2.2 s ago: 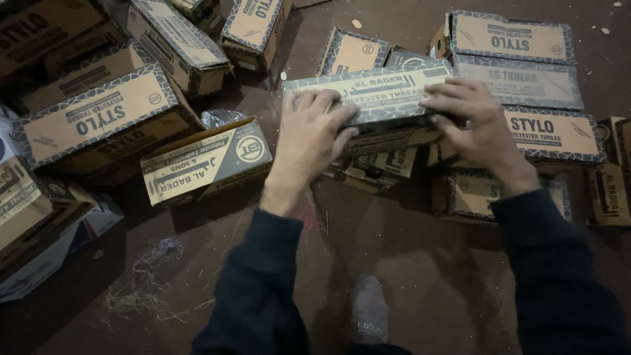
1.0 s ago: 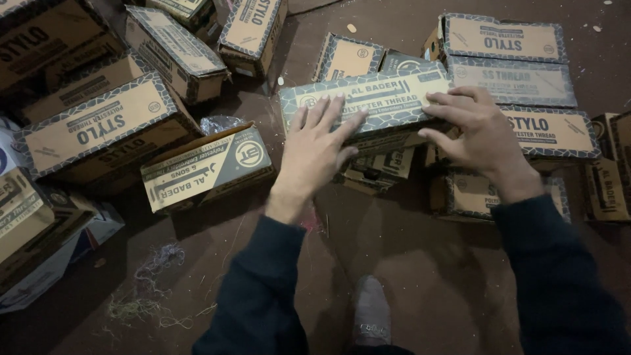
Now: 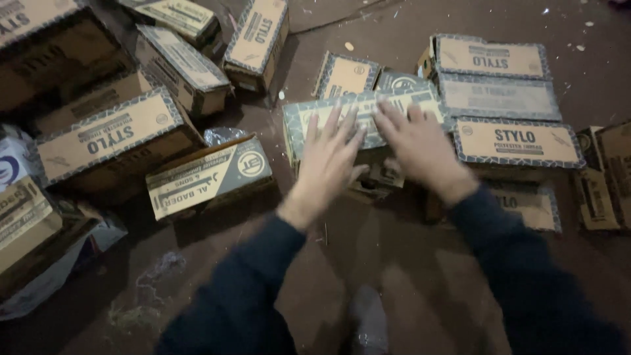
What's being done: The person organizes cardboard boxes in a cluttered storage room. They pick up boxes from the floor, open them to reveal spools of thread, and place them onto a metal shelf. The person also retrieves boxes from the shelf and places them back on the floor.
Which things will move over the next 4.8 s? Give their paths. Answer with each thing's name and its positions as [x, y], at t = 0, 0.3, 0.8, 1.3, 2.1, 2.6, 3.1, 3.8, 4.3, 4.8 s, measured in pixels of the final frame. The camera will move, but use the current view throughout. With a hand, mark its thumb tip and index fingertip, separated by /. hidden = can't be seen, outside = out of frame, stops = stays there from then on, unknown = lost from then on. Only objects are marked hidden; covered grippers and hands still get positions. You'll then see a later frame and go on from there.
left hand: [365, 168]/[365, 128] [357, 174]/[358, 95] [334, 176]/[351, 105] [328, 147]/[348, 86] unknown
right hand: [390, 166]/[372, 111] [377, 161]/[367, 104] [380, 165]/[358, 114] [394, 160]/[361, 95] unknown

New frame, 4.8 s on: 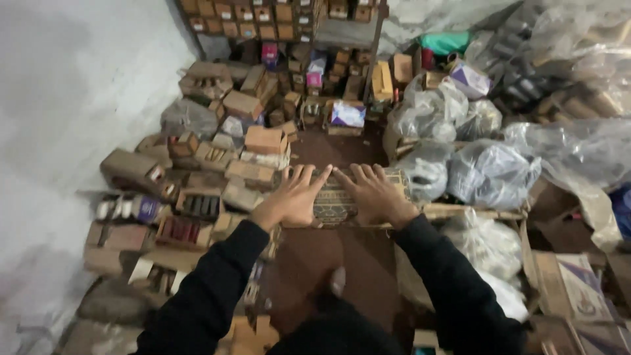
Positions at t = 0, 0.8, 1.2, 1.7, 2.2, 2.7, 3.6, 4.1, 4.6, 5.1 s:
Al Bader polyester thread box with patterned border: [338, 196] [325, 75] [316, 46] [320, 21] [319, 19] [321, 15] [322, 24] [322, 26] [326, 19] [327, 18]
left hand: [321, 227]/[327, 169] [303, 100]/[315, 60] [300, 66]/[311, 32] [303, 38]/[313, 7] [313, 48]/[308, 20] [315, 47]/[308, 23] [331, 41]/[315, 34] [317, 43]/[310, 57] [322, 44]/[317, 50] [321, 40]/[317, 53]
right hand: [351, 225]/[334, 168] [342, 99]/[323, 67] [328, 74]/[317, 40] [332, 43]/[319, 19] [330, 34]/[332, 10] [320, 21]/[330, 27] [321, 49]/[328, 51] [324, 40]/[329, 43] [330, 33]/[335, 41] [329, 31]/[334, 38]

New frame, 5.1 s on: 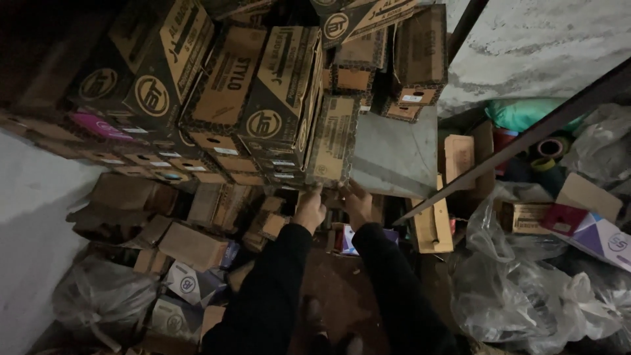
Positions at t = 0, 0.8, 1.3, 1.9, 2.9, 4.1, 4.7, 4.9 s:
left hand: [321, 180]/[314, 188] [319, 183]/[314, 189] [315, 179]/[304, 185] [321, 227]/[315, 202] outside unknown
right hand: [337, 181]/[347, 178] [335, 180]/[346, 176] [341, 171]/[343, 171] [343, 225]/[359, 199] outside unknown

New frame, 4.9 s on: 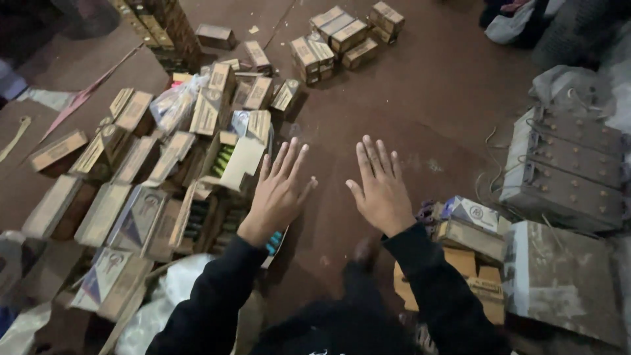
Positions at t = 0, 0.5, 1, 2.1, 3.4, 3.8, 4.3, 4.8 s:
left hand: [316, 182]/[308, 147] [354, 96]/[342, 68] [349, 45]/[338, 23] outside [304, 69]/[301, 59] [306, 70]/[303, 61] [304, 74]/[301, 64] [306, 75]/[302, 66]
right hand: [348, 180]/[359, 145] [380, 92]/[383, 64] [370, 38]/[374, 9] outside [306, 72]/[308, 55] [311, 69]/[312, 57] [304, 67]/[310, 54] [308, 76]/[309, 62]

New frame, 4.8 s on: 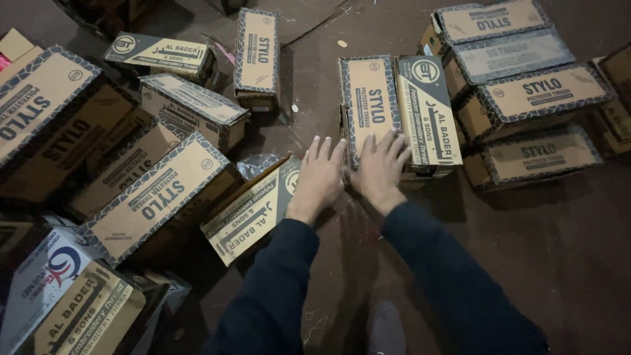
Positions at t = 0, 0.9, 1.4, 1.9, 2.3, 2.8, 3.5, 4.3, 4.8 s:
Stylo polyester thread box: [371, 108] [368, 116] [369, 146] [411, 204] [431, 242] [430, 243] [441, 242] [430, 240] [428, 245]
left hand: [342, 172]/[344, 142] [340, 157]/[340, 166] [362, 201]/[360, 208] [350, 211]/[381, 162] [387, 244]/[408, 228] [378, 252]/[404, 225] [412, 188]/[417, 182] [385, 243]/[394, 224] [380, 239]/[386, 229]
right hand: [349, 174]/[372, 136] [368, 163]/[389, 146] [349, 181]/[379, 139] [413, 249]/[415, 193] [442, 277]/[432, 230] [428, 272]/[430, 229] [483, 224]/[478, 218] [453, 271]/[451, 259] [442, 269]/[452, 259]

